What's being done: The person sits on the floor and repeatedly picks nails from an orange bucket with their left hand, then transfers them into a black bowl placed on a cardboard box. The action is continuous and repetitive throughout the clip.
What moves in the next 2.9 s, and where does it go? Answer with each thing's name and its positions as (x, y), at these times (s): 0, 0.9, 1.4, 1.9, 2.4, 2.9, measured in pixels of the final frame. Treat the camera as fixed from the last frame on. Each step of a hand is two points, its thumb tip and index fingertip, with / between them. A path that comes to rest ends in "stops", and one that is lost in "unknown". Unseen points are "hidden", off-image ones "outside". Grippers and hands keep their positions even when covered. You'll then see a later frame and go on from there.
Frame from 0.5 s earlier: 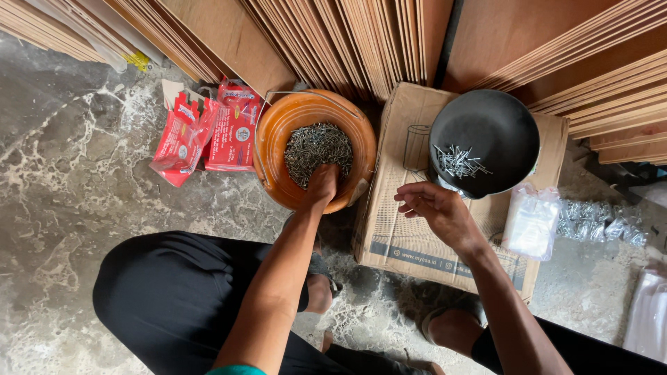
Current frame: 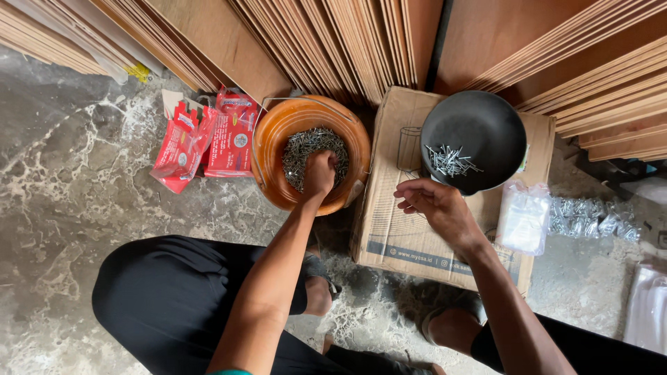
small bunch of nails: (331, 161) (444, 156) hidden hidden hidden hidden
left hand: (332, 161)/(337, 165) (447, 159)/(453, 140) (331, 167)/(335, 165) (328, 184)/(334, 181) stops
right hand: (407, 196)/(397, 187) (489, 149)/(455, 156) (488, 149)/(478, 147) (419, 184)/(411, 177) (403, 196)/(394, 188) (403, 196)/(394, 188)

